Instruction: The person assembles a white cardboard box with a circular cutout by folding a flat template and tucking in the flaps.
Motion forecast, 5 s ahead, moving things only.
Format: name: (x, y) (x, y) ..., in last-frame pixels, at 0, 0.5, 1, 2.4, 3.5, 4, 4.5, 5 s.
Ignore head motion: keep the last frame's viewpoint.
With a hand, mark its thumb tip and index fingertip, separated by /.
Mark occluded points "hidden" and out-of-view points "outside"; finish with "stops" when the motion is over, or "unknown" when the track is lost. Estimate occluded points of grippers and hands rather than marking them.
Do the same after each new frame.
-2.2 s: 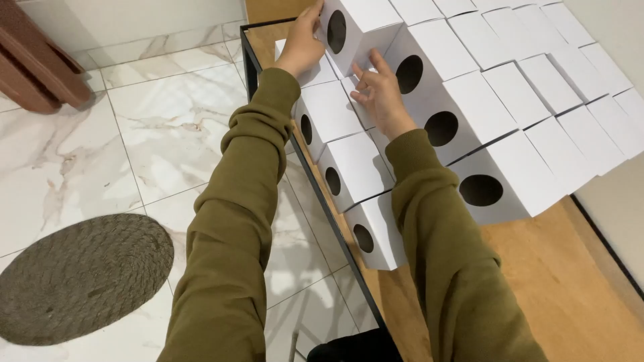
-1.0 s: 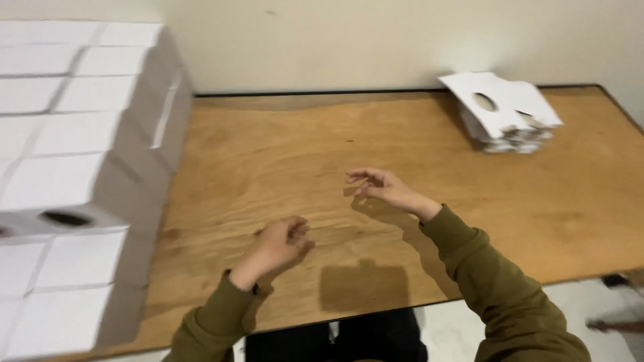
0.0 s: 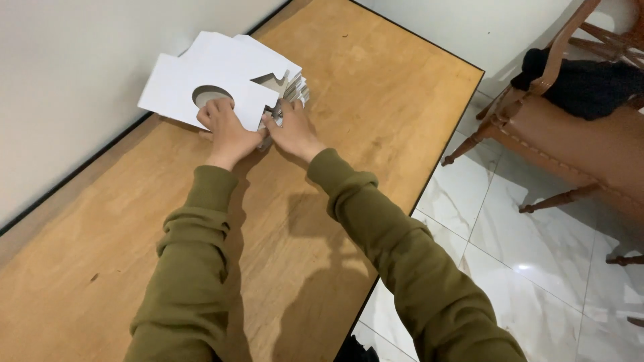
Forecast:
white cardboard box template with oval cutout: (219, 80) (228, 168) outside outside outside outside outside outside
left hand: (264, 139)/(235, 110) (223, 226)/(192, 202) outside outside outside outside outside outside
right hand: (262, 115)/(278, 102) (310, 136)/(325, 76) (144, 360)/(76, 300) outside outside outside outside outside

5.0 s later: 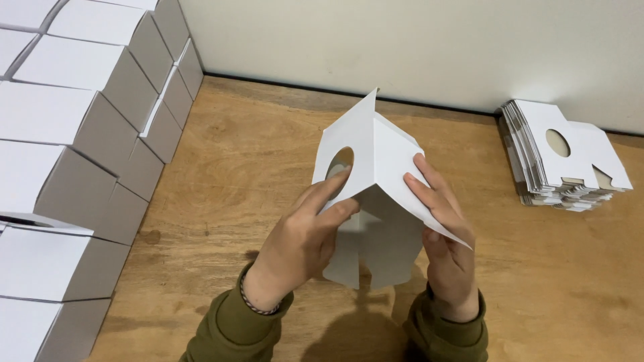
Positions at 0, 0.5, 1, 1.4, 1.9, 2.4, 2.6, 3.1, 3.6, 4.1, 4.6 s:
white cardboard box template with oval cutout: (380, 191) (383, 191) (388, 191) (388, 191) (385, 191) (371, 196) (372, 196) (381, 186) (372, 180) (383, 165) (366, 160)
left hand: (334, 210)/(353, 208) (345, 216)/(378, 192) (355, 217)/(332, 166) (355, 223)/(335, 159) (365, 230)/(342, 163) (370, 234)/(332, 162) (363, 233)/(332, 160) (333, 231)/(333, 185) (323, 210)/(337, 212) (323, 190)/(327, 177) (311, 189)/(309, 181)
right hand: (430, 226)/(409, 180) (431, 234)/(413, 181) (433, 224)/(430, 176) (441, 226)/(434, 179) (430, 223)/(429, 179) (401, 262)/(420, 191) (378, 282)/(417, 186) (477, 206)/(466, 186) (470, 178)/(475, 167) (444, 206)/(483, 195) (430, 213)/(453, 204)

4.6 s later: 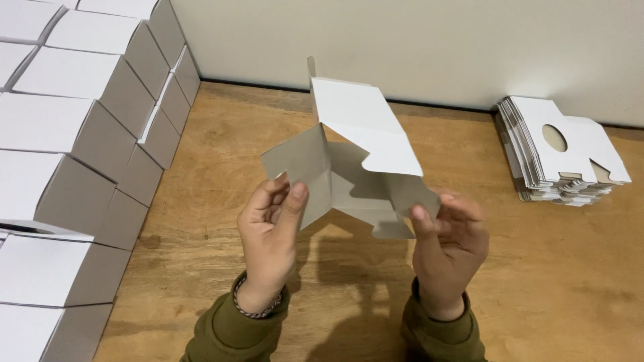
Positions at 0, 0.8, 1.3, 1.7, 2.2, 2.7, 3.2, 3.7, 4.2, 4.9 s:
white cardboard box template with oval cutout: (354, 161) (350, 177) (357, 190) (362, 192) (363, 159) (375, 162) (369, 166) (386, 166) (382, 165) (373, 180)
left hand: (301, 191)/(300, 183) (314, 214)/(310, 198) (381, 255)/(400, 246) (373, 262)/(396, 257) (318, 183)/(286, 170) (337, 188)/(317, 180) (334, 193)/(334, 188) (335, 197)/(339, 164) (331, 196)/(332, 158) (339, 194)/(341, 198)
right hand: (420, 212)/(441, 202) (446, 183)/(449, 169) (392, 198)/(410, 178) (416, 218)/(434, 216) (404, 202)/(403, 210) (405, 197)/(401, 175) (383, 202)/(394, 175) (384, 204)/(409, 173) (386, 203)/(407, 172) (410, 203)/(400, 195)

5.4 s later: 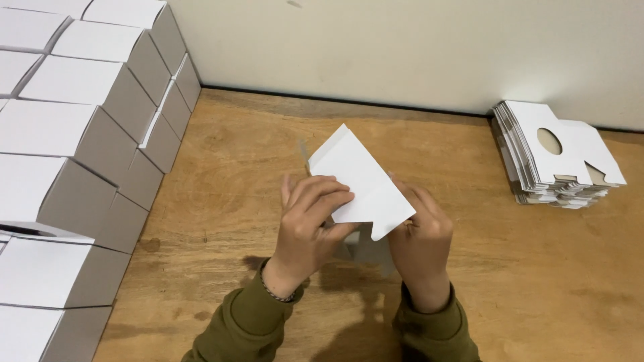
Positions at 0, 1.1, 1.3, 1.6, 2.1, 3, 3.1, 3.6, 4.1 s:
white cardboard box template with oval cutout: (357, 191) (355, 223) (354, 226) (356, 232) (357, 236) (368, 207) (375, 212) (371, 238) (380, 205)
left hand: (363, 212)/(351, 199) (352, 195)/(346, 178) (357, 200)/(342, 184) (357, 204)/(347, 194) (347, 207)/(339, 206) (322, 188)/(313, 210) (315, 184)/(312, 206) (315, 188)/(327, 193) (321, 201)/(294, 158)
right hand: (390, 190)/(387, 181) (380, 211)/(380, 209) (377, 211)/(376, 212) (377, 211)/(376, 213) (362, 217)/(366, 214) (423, 212)/(427, 196) (442, 223)/(447, 213) (415, 273)/(425, 261) (465, 232)/(469, 256)

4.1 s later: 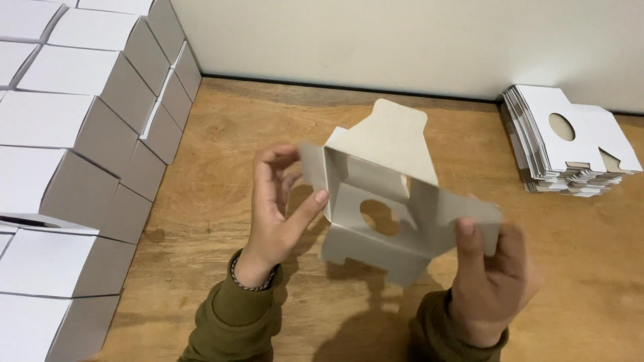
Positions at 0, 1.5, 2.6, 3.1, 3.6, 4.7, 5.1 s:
white cardboard box template with oval cutout: (382, 196) (339, 209) (344, 213) (354, 205) (359, 199) (367, 213) (375, 205)
left hand: (322, 192)/(294, 147) (364, 233)/(362, 232) (348, 225)/(348, 222) (337, 215)/(332, 227) (326, 209)/(333, 191) (358, 232)/(359, 192) (342, 254)/(364, 234)
right hand: (471, 223)/(475, 247) (372, 189)/(383, 168) (384, 190)/(380, 166) (390, 190)/(399, 168) (404, 188)/(406, 172) (414, 192)/(426, 177) (435, 193)/(421, 172)

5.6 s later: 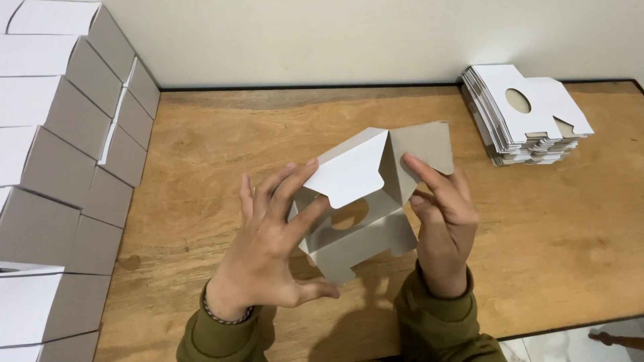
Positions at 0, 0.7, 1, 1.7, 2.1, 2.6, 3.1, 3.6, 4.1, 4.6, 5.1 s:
white cardboard box template with oval cutout: (357, 196) (356, 189) (352, 179) (325, 166) (295, 188) (315, 213) (313, 188) (309, 208) stops
left hand: (346, 298)/(333, 197) (328, 258)/(308, 199) (324, 225)/(317, 197) (279, 181)/(200, 167) (242, 185)/(247, 160) (315, 210)/(303, 173) (328, 219)/(274, 162) (307, 210)/(273, 163) (298, 207)/(267, 160) (304, 219)/(280, 164) (309, 216)/(280, 163)
right hand: (419, 197)/(412, 161) (428, 211)/(421, 173) (387, 187)/(423, 164) (372, 194)/(403, 176) (343, 210)/(376, 173) (373, 213)/(384, 163) (364, 214)/(389, 151) (346, 220)/(337, 226) (352, 206)/(319, 222) (348, 234)/(328, 227) (338, 218)/(332, 214)

